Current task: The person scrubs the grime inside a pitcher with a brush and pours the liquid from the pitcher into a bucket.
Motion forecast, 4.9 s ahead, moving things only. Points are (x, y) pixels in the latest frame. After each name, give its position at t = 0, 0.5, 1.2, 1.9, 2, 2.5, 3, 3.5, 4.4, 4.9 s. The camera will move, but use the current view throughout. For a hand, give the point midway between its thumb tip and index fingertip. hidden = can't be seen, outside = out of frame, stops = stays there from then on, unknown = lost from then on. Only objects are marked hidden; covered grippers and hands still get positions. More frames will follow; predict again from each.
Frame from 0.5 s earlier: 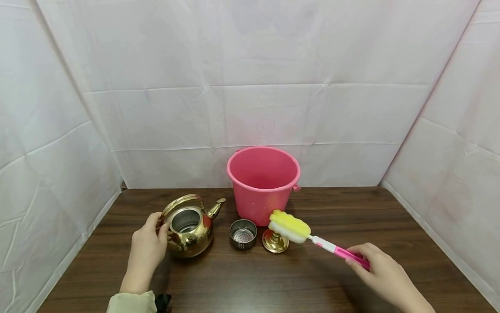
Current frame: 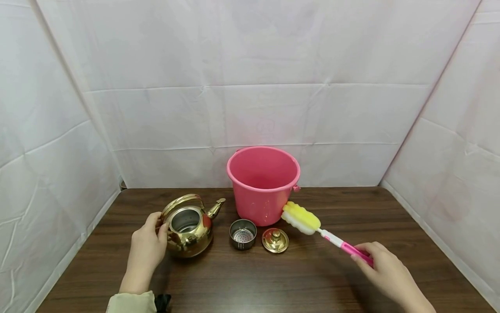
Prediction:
yellow and white sponge brush with pink handle: (327, 236) (328, 229) (326, 225) (324, 228) stops
right hand: (349, 249) (347, 245) (339, 239) (340, 251) (340, 252) (338, 254) (331, 248) (319, 235) (300, 232) (286, 230)

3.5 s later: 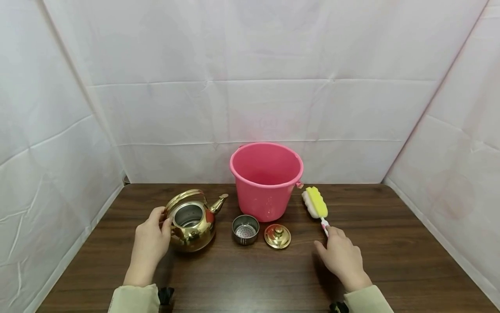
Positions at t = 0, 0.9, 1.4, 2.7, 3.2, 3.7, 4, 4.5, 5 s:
right hand: (321, 231) (302, 229) (288, 227) (261, 217) (250, 211) (240, 206) (232, 203) (221, 199) (212, 197)

